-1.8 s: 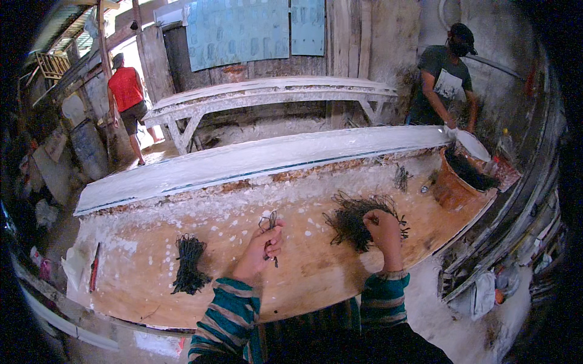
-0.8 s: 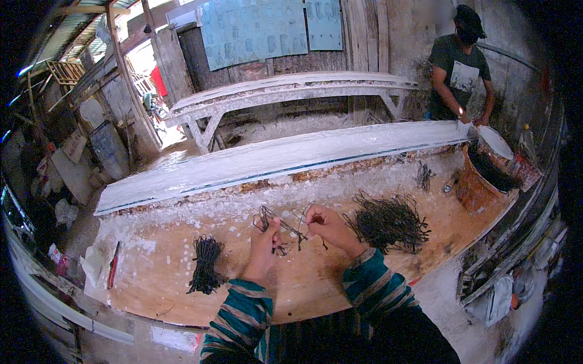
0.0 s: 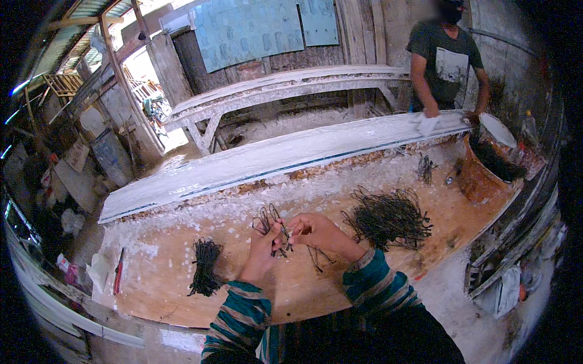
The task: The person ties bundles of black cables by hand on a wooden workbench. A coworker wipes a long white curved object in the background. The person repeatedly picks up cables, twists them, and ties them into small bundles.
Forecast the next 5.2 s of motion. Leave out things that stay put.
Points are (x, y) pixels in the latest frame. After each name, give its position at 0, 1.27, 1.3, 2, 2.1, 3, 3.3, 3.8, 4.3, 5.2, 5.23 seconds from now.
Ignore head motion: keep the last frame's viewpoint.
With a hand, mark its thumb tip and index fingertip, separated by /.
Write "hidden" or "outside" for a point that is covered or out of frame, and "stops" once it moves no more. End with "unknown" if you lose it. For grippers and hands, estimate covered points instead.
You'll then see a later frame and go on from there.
small bundle of black cables: (274, 230) (272, 230) (272, 230) (276, 235) (277, 235) (271, 232) (277, 234) (248, 227) (266, 229) stops
left hand: (277, 223)/(279, 222) (277, 223)/(280, 224) (277, 223)/(280, 224) (280, 227)/(283, 224) (281, 227)/(284, 225) (267, 220)/(282, 220) (273, 221)/(286, 225) (238, 213)/(250, 222) (258, 215)/(274, 223) (254, 217)/(272, 230) (255, 218)/(273, 230)
right hand: (292, 237)/(291, 232) (291, 232)/(296, 231) (292, 231)/(296, 231) (289, 233)/(289, 229) (288, 236)/(289, 235) (284, 241)/(288, 237) (285, 244)/(287, 244) (308, 238)/(311, 227) (299, 237)/(303, 232) (298, 248)/(301, 241) (298, 247)/(301, 241)

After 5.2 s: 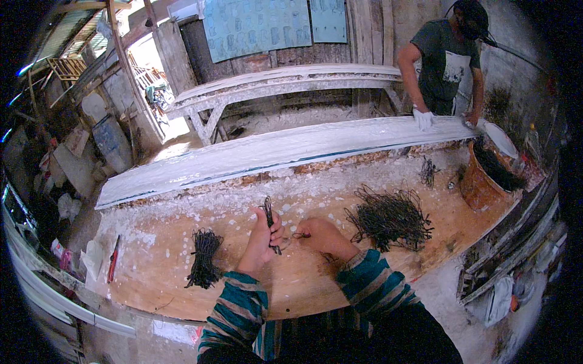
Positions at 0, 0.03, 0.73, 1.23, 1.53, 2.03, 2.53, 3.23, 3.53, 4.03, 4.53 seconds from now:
small bundle of black cables: (271, 224) (271, 224) (290, 231) (267, 219) (272, 222) (289, 229) (283, 229) (280, 225) (278, 224) (278, 225) (290, 228)
thin black cable loop: (319, 251) (319, 251) (319, 251) (313, 245) (312, 237) (296, 234) hidden hidden hidden hidden hidden
left hand: (258, 207)/(275, 221) (259, 208)/(275, 221) (300, 225)/(302, 224) (262, 204)/(274, 216) (262, 207)/(278, 221) (285, 218)/(296, 227) (286, 217)/(295, 228) (282, 213)/(293, 222) (277, 210)/(290, 219) (278, 210)/(292, 216) (300, 222)/(301, 228)
right hand: (299, 240)/(302, 234) (299, 239)/(302, 234) (296, 219)/(294, 219) (313, 247)/(316, 242) (304, 225)/(308, 225) (295, 223)/(298, 224) (305, 225)/(310, 218) (348, 225)/(351, 214) (317, 212)/(321, 213) (311, 206)/(314, 209) (300, 216)/(302, 219)

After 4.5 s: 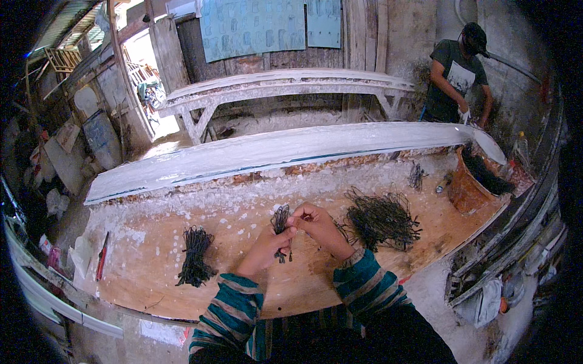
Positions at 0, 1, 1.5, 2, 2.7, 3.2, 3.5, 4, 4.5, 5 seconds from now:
small bundle of black cables: (281, 230) (248, 217) (249, 216) (252, 218) (267, 223) (281, 229) (274, 227) (253, 220) (263, 221) (263, 220)
large loose pile of black cables: (382, 220) (373, 222) (319, 247) (326, 237) stops
left hand: (292, 224)/(292, 230) (247, 203)/(251, 210) (244, 201)/(250, 208) (247, 202)/(257, 210) (271, 212)/(282, 219) (287, 225)/(293, 233) (274, 216)/(279, 233) (247, 203)/(258, 220) (259, 209)/(272, 220) (264, 212)/(275, 215)
right hand: (292, 218)/(293, 221) (381, 218)/(392, 201) (325, 247)/(332, 222) (296, 256)/(302, 244) (298, 209)/(291, 213) (290, 214)/(288, 220) (289, 214)/(288, 217) (294, 258)/(287, 253) (292, 214)/(290, 208) (277, 236)/(272, 229)

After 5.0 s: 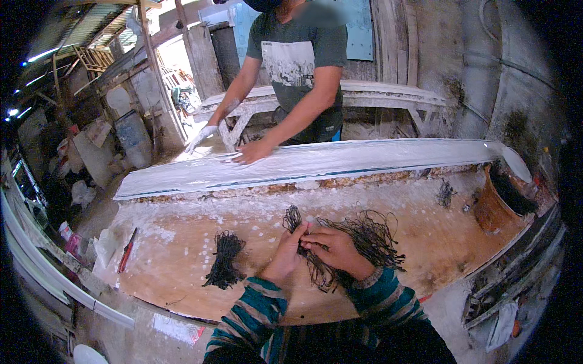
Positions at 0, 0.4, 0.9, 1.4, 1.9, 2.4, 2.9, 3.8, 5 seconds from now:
small bundle of black cables: (296, 229) (290, 228) (266, 221) (274, 223) (299, 230) (297, 230) (298, 232) (306, 238) (306, 236)
left hand: (298, 222)/(308, 226) (287, 216)/(295, 224) (260, 210)/(269, 213) (271, 211)/(279, 215) (312, 231)/(312, 230) (311, 230)/(312, 231) (314, 231)/(315, 235) (317, 234)/(319, 240) (314, 229)/(318, 238)
right hand: (309, 246)/(304, 239) (308, 254)/(303, 245) (317, 254)/(312, 249) (317, 253)/(311, 249) (317, 236)/(320, 232) (317, 236)/(317, 223) (320, 230)/(319, 229) (327, 223)/(323, 223) (319, 232)/(318, 233)

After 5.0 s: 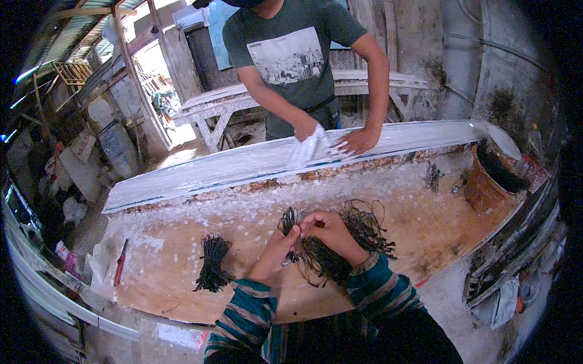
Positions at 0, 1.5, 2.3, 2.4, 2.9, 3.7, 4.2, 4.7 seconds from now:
small bundle of black cables: (290, 232) (266, 224) (293, 239) (293, 239) (261, 224) (266, 225) (276, 229) (292, 237)
left hand: (297, 225)/(302, 232) (268, 212)/(278, 212) (301, 229)/(303, 236) (301, 230)/(304, 235) (259, 210)/(269, 212) (266, 212)/(277, 215) (284, 218)/(292, 224) (308, 237)/(308, 241)
right hand: (302, 227)/(302, 228) (303, 247)/(299, 245) (308, 227)/(300, 222) (307, 225)/(301, 218) (306, 241)/(295, 236) (306, 242)/(304, 237) (308, 222)/(306, 220) (305, 227)/(302, 227)

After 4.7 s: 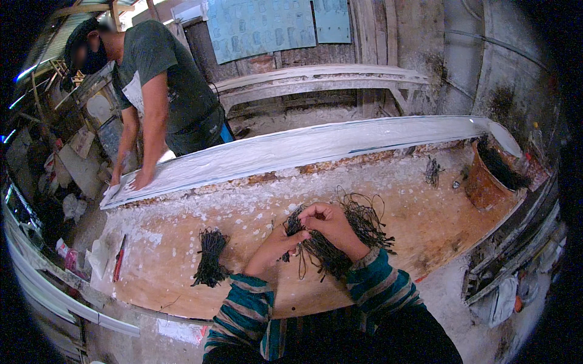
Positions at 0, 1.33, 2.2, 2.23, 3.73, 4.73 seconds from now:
small bundle of black cables: (291, 231) (275, 222) (282, 227) (282, 226) (287, 227) (284, 223)
left hand: (308, 231)/(307, 235) (276, 207)/(285, 212) (281, 214)/(296, 213) (281, 213)/(296, 213) (285, 215)/(300, 216) (289, 218)/(295, 219)
right hand: (304, 221)/(301, 220) (359, 192)/(362, 191) (301, 224)/(300, 222) (301, 224)/(300, 222) (306, 217)/(310, 215) (300, 223)/(299, 198)

